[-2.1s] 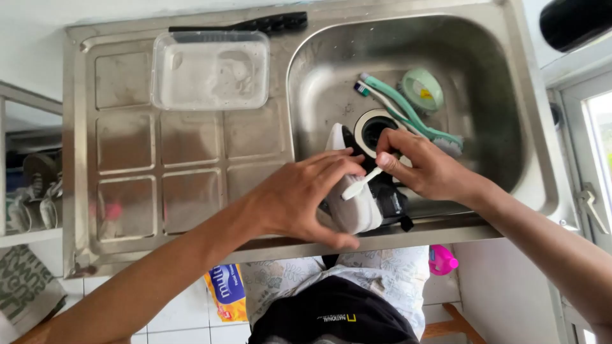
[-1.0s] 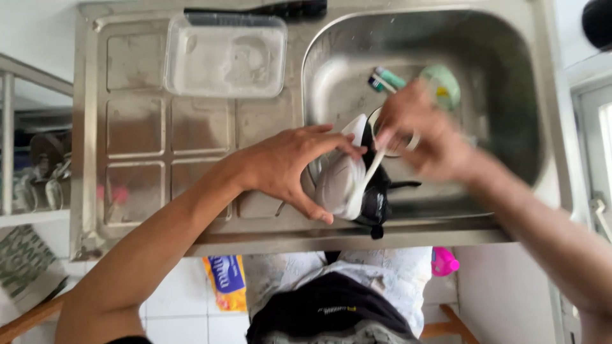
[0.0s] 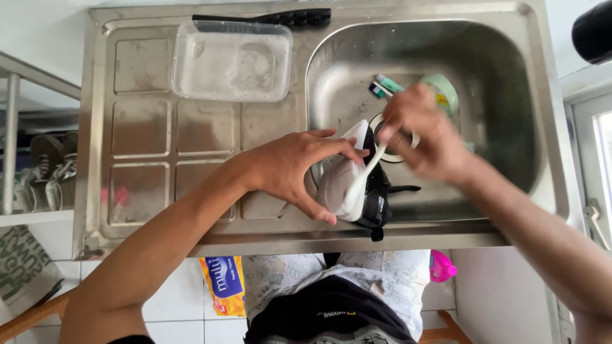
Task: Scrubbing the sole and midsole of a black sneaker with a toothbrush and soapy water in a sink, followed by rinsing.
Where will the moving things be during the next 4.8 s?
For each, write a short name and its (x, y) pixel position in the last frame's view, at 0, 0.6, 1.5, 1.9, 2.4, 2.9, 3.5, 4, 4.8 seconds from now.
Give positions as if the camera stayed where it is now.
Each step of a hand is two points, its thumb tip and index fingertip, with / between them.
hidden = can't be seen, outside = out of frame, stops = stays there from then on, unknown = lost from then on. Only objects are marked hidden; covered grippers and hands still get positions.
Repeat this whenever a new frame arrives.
white and light green toothbrush: (382, 148) (393, 150) (387, 169) (390, 162) (384, 163) (402, 139) (389, 152) (382, 143) (393, 133)
right hand: (378, 136)/(387, 144) (389, 136)/(401, 143) (389, 156)/(385, 174) (388, 154)/(391, 160) (387, 147)/(385, 170) (405, 131)/(406, 131) (388, 146)/(392, 149) (386, 130)/(391, 134) (392, 107)/(404, 121)

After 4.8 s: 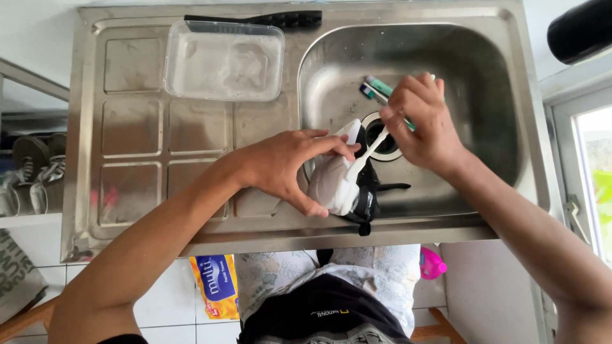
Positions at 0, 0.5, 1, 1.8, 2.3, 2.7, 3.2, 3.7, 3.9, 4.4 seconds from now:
white and light green toothbrush: (386, 132) (389, 131) (383, 142) (382, 158) (390, 140) (384, 148) (390, 131) (382, 146) (386, 141) (370, 153)
right hand: (385, 107)/(396, 121) (385, 111)/(397, 121) (378, 131)/(384, 131) (382, 159)/(386, 158) (389, 135)/(395, 131) (381, 150)/(384, 148) (386, 123)/(393, 124) (380, 143)/(385, 140) (382, 136)/(388, 133) (364, 149)/(370, 150)

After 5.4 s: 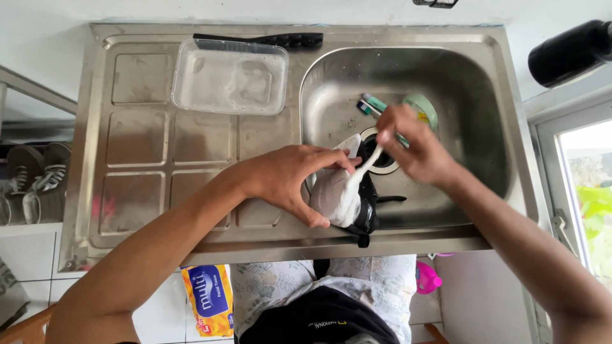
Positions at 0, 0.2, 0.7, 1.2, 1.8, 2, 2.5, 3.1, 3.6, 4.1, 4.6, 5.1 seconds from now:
black sneaker with white sole: (344, 192) (343, 193) (353, 190) (357, 174) (357, 166) (364, 153) (361, 151) (365, 164) (369, 178) (366, 157) stops
white and light green toothbrush: (380, 149) (369, 164) (405, 129) (398, 154) (413, 147) (424, 133) (415, 137) (432, 118) (431, 133) (430, 131) (431, 122) (389, 121)
left hand: (323, 229)/(346, 175) (322, 229)/(346, 177) (336, 222)/(363, 158) (343, 195)/(364, 130) (343, 188)/(357, 121) (349, 184)/(352, 110) (346, 175)/(342, 105) (346, 188)/(354, 119) (346, 201)/(370, 137) (353, 180)/(356, 115) (355, 180)/(355, 114) (345, 159)/(357, 114)
right hand: (378, 137)/(382, 144) (365, 157)/(368, 160) (417, 108)/(411, 112) (394, 144)/(399, 143) (411, 131)/(419, 140) (430, 116)/(436, 125) (417, 118)/(423, 131) (443, 88)/(450, 105) (438, 102)/(447, 117) (441, 101)/(448, 118) (445, 91)/(449, 111) (393, 121)/(386, 138)

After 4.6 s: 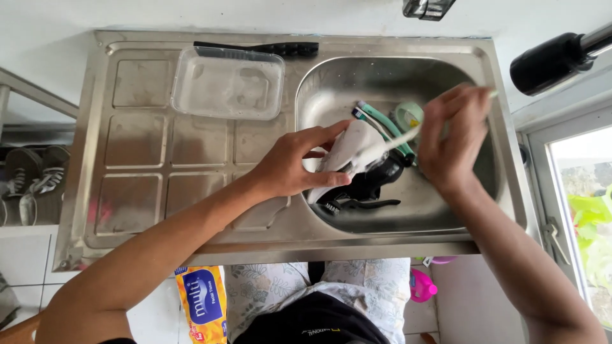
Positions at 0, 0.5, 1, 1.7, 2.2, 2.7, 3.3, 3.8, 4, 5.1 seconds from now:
black sneaker with white sole: (359, 162) (356, 161) (347, 124) (381, 173) (435, 148) (411, 149) (407, 146) (400, 135) (400, 136) (433, 95)
white and light green toothbrush: (421, 128) (383, 127) (399, 158) (387, 181) (380, 196) stops
left hand: (348, 183)/(349, 120) (338, 163)/(351, 120) (339, 112)/(332, 80) (377, 152)/(400, 131) (465, 114)/(471, 115) (432, 81)/(424, 101) (418, 123)/(398, 98) (407, 120)/(405, 81) (406, 119)/(402, 88) (435, 131)/(426, 113)
right hand: (435, 98)/(439, 118) (386, 127)/(380, 143) (401, 153)/(396, 154) (462, 10)/(460, 8) (485, 99)/(470, 113) (467, 111)/(444, 102) (455, 125)/(439, 100) (449, 115)/(436, 108) (447, 113)/(439, 115) (461, 127)/(455, 79)

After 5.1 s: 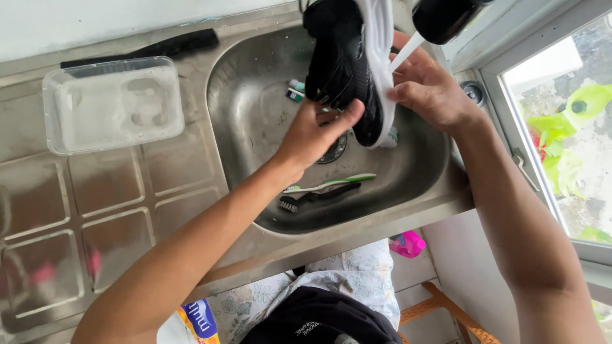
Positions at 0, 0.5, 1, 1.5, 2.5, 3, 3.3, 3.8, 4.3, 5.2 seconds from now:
black sneaker with white sole: (352, 62) (275, 81) (267, 100) (270, 100) (231, 88) (239, 99) (241, 100) (250, 110) (273, 139) (274, 121)
small black brush: (320, 196) (320, 196) (320, 196) (320, 196) (320, 196) (320, 196) (320, 196) (334, 165) (205, 65) (311, 87)
left hand: (360, 105)/(352, 84) (287, 104)/(287, 89) (282, 145)/(266, 102) (270, 129)/(255, 101) (242, 84)/(236, 97) (251, 100)/(248, 97) (254, 102)/(254, 97) (249, 112)/(264, 98) (258, 127)/(272, 132) (274, 126)/(274, 116)
right hand: (390, 92)/(375, 37) (373, 15)/(360, 26) (354, 9)/(344, 14) (309, 139)/(291, 101) (341, 100)/(340, 96) (341, 105)/(352, 92) (327, 166)/(310, 145) (346, 173)/(356, 165) (221, 69)/(222, 56) (301, 99)/(338, 90)

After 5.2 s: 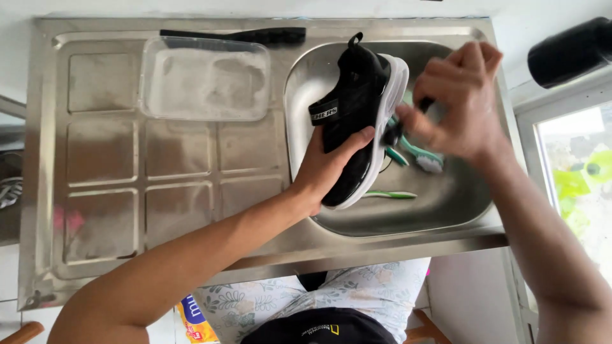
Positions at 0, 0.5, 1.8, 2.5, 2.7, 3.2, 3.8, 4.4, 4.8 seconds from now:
black sneaker with white sole: (359, 126) (356, 122) (342, 115) (355, 122) (358, 123) (364, 129) (365, 132) (364, 131) (364, 124)
small black brush: (426, 103) (451, 111) (449, 105) (450, 96) (450, 99) (460, 90) (461, 98) (482, 90) (486, 84)
left hand: (367, 131)/(352, 121) (370, 135)/(358, 127) (372, 114)/(343, 123) (381, 123)/(351, 126) (372, 132)/(359, 129) (386, 140)/(358, 137) (384, 139)/(357, 142) (383, 140)/(355, 141) (384, 133)/(357, 136)
right hand: (401, 111)/(426, 110) (384, 148)/(406, 145) (379, 138)/(403, 145) (393, 116)/(414, 128) (393, 118)/(410, 132) (395, 144)/(414, 139) (392, 135)/(411, 137) (402, 117)/(422, 128) (393, 131)/(413, 136)

